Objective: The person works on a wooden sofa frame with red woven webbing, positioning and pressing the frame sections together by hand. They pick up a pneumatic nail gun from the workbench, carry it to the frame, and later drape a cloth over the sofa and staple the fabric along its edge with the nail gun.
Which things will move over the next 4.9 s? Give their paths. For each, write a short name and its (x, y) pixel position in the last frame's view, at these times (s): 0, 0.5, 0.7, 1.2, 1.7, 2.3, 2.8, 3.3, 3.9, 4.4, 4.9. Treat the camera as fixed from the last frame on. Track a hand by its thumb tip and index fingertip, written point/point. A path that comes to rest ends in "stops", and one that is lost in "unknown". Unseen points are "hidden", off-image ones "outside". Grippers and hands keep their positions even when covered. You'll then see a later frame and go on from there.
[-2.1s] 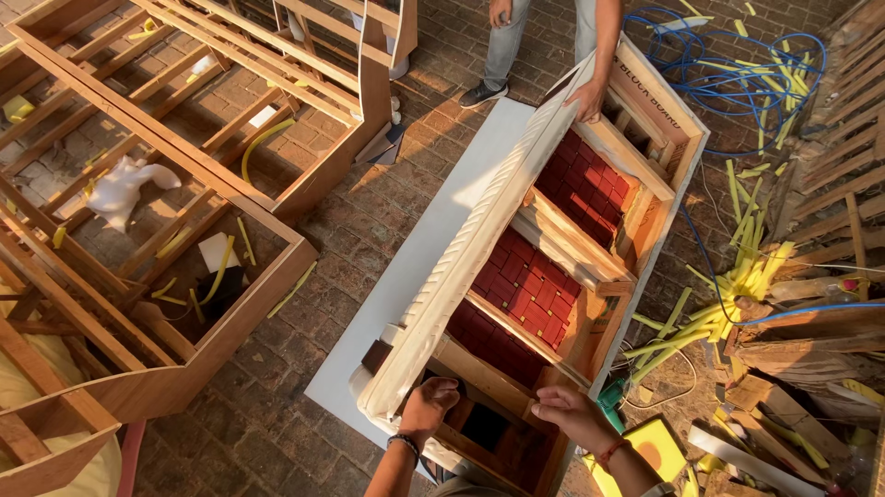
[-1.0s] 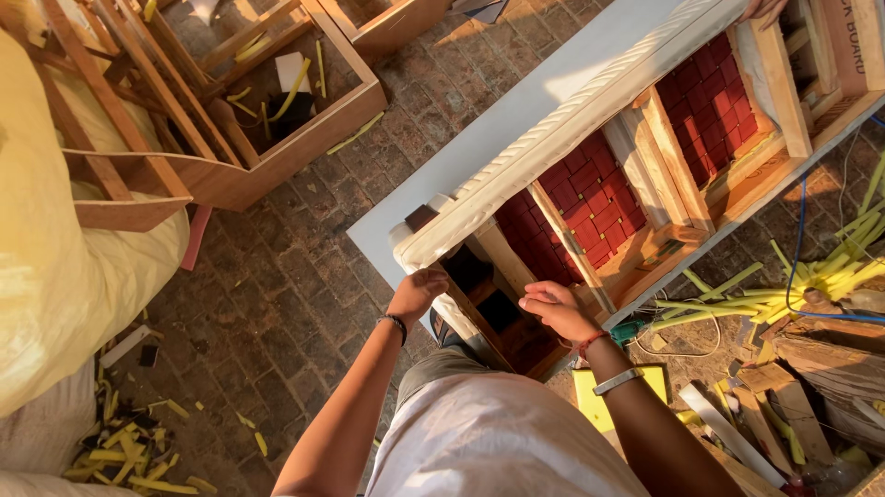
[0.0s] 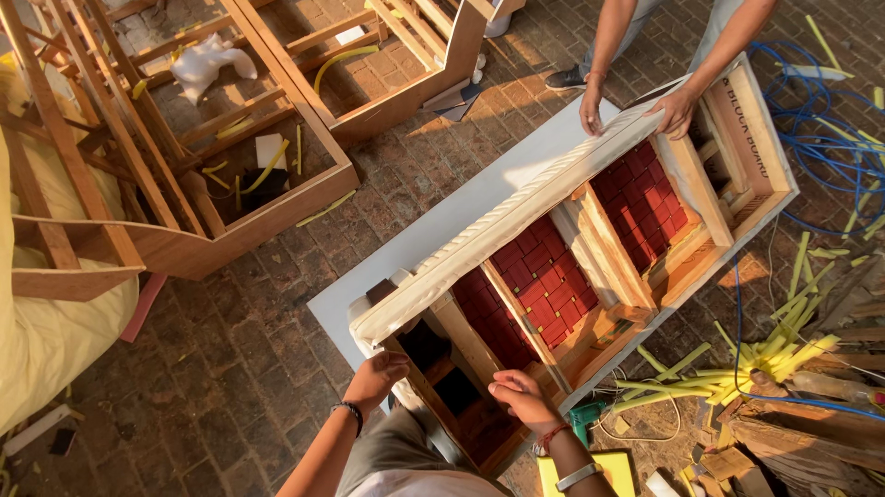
wooden sofa frame with red webbing: (570, 262) (554, 248) (550, 244) (544, 237) (559, 233) (556, 238) (554, 232) (563, 224) (574, 230) (564, 210) (572, 223)
left hand: (404, 371)/(405, 359) (416, 311)/(410, 303) (439, 260)/(436, 263) (423, 250)/(425, 260) (481, 198)/(487, 210) (451, 217)/(446, 231) (406, 246)/(402, 252) (440, 231)/(431, 221) (436, 244)/(429, 232) (443, 205)/(442, 217) (558, 153)/(553, 168)
right hand: (494, 386)/(496, 378) (510, 361)/(515, 360) (511, 323)/(526, 326) (487, 297)/(492, 320) (464, 297)/(479, 319) (462, 300)/(477, 322) (460, 288)/(474, 311) (462, 293)/(476, 316) (468, 299)/(477, 318) (514, 177)/(549, 181) (507, 179)/(529, 192)

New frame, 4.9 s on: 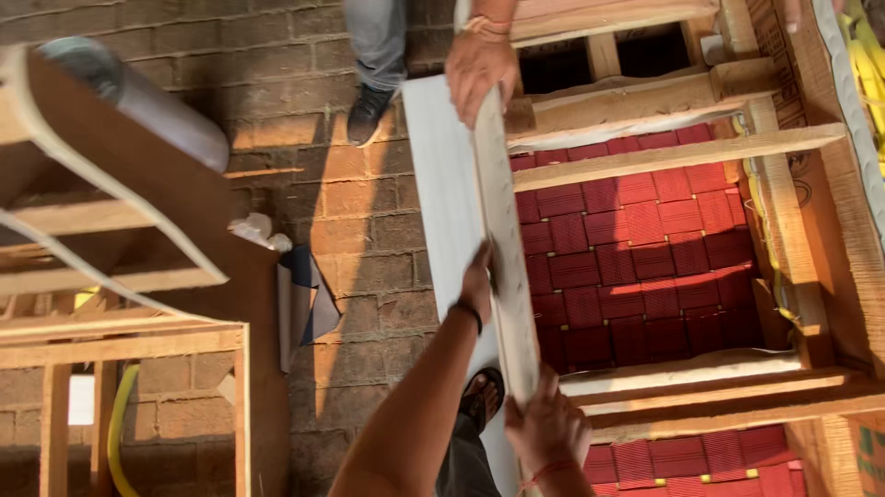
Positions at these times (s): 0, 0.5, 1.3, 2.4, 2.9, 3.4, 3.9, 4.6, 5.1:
wooden sofa frame with red webbing: (691, 380) (691, 377) (725, 404) outside stops
left hand: (484, 244)/(489, 250) (460, 181)/(476, 200) (452, 444)/(452, 446) outside outside outside outside outside outside
right hand: (511, 394)/(548, 363) (509, 428)/(541, 377) (556, 410)/(593, 383) outside outside outside outside outside outside

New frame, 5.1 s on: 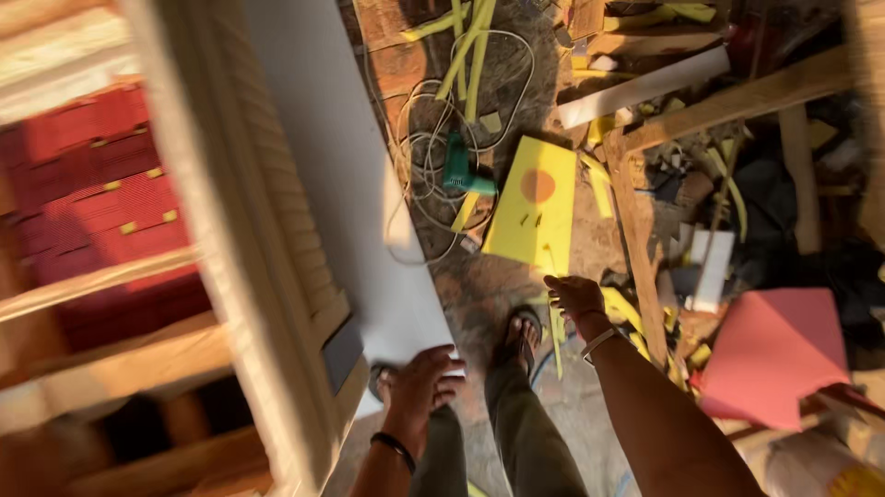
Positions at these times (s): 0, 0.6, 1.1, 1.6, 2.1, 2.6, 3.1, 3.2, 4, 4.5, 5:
yellow foam sheet with brown spot: (534, 203) (534, 203) (534, 203) (534, 203) (533, 204) (482, 258) outside outside (78, 447) (103, 424) (86, 428)
left hand: (443, 358)/(452, 349) (463, 326)/(473, 329) (460, 323)/(468, 326) (476, 324)/(483, 327) (472, 329)/(480, 332) (416, 317)/(380, 292) (211, 457)/(263, 415) (196, 443)/(250, 404) (142, 336)/(186, 323) (141, 390)/(158, 397) (119, 450)/(121, 452)
right hand: (547, 274)/(550, 281) (525, 227)/(538, 230) (543, 228)/(548, 228) (532, 227)/(538, 223) (532, 245)/(562, 242) (530, 315)/(534, 289) outside/(79, 459) outside/(160, 432) (210, 477)/(170, 392) (198, 386)/(205, 363) (206, 400)/(199, 393)

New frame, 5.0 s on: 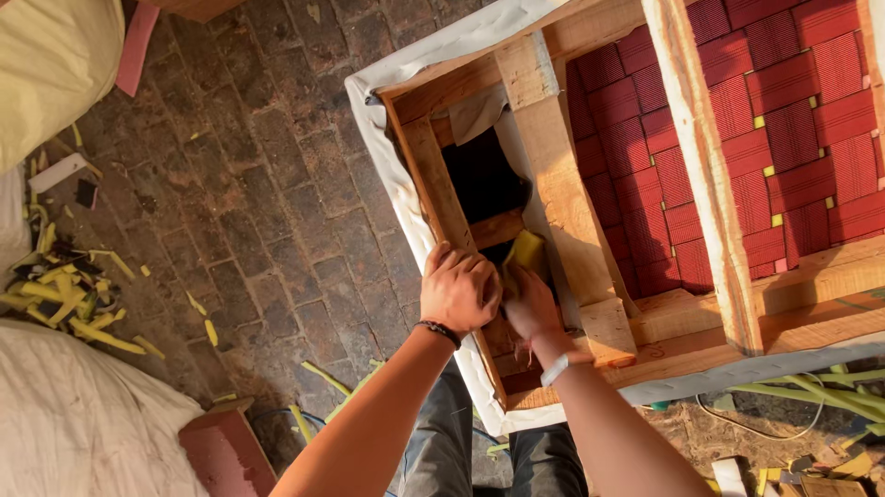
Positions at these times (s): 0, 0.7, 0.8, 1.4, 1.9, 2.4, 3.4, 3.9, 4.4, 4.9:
yellow foam sheet with brown spot: (523, 258) (518, 245) (515, 243) (496, 192) (491, 178) (509, 187) hidden hidden hidden hidden
left hand: (494, 279)/(487, 274) (488, 283)/(484, 283) (491, 281)/(484, 282) (493, 284)/(485, 283) (491, 281)/(485, 283) (493, 280)/(488, 279) (481, 477)/(510, 449) outside/(453, 487) outside/(501, 482) outside
right hand: (504, 287)/(502, 266) (495, 266)/(488, 254) (487, 266)/(481, 256) (492, 269)/(490, 264) (493, 237)/(495, 238) (509, 281)/(511, 274) outside outside outside outside

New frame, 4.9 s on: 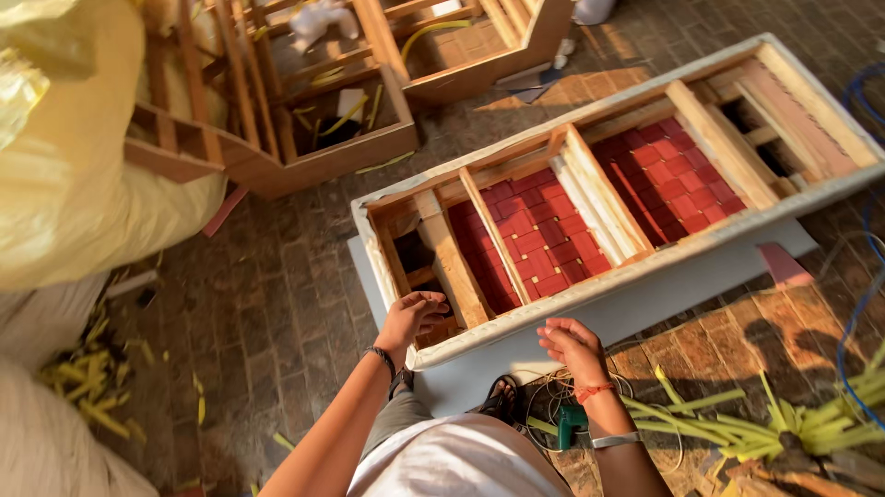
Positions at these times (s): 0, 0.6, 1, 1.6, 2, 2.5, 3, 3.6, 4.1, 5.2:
left hand: (432, 302)/(440, 301) (355, 305)/(365, 302) (365, 297)/(372, 297) (470, 330)/(481, 334) (539, 351)/(546, 354) (606, 339)/(607, 330) (735, 287)/(734, 295) (882, 307)/(873, 316) (873, 227)/(868, 236) (504, 309)/(502, 307)
right hand: (552, 331)/(550, 324) (483, 295)/(479, 293) (499, 296)/(497, 306) outside/(596, 494) outside (796, 492)/(775, 478) outside/(873, 452) outside outside (583, 218)/(573, 224)

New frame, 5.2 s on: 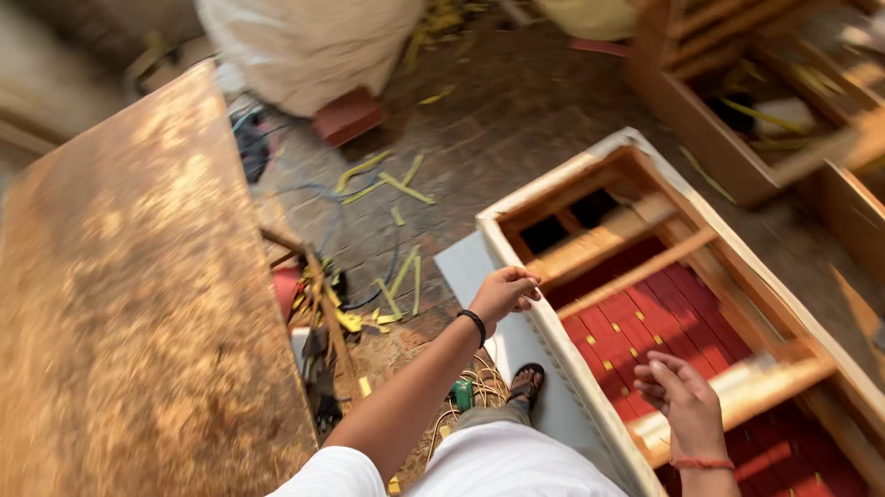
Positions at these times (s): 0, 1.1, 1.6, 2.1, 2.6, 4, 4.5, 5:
blue pneumatic nail gun: hidden hidden hidden hidden hidden hidden (165, 127) (109, 80)
left hand: (529, 282)/(533, 282) (292, 171)/(299, 171) (224, 104)/(230, 105) (194, 111)/(201, 113) (165, 108)/(166, 117) (157, 129)/(134, 168) (156, 134)/(126, 166) (103, 68)/(110, 74)
right hand: (659, 367)/(650, 359) (386, 122)/(385, 128) (322, 47)/(323, 54) (232, 24)/(233, 29) (193, 51)/(195, 56) (173, 211)/(175, 213) (180, 109)/(186, 104) (138, 52)/(145, 56)

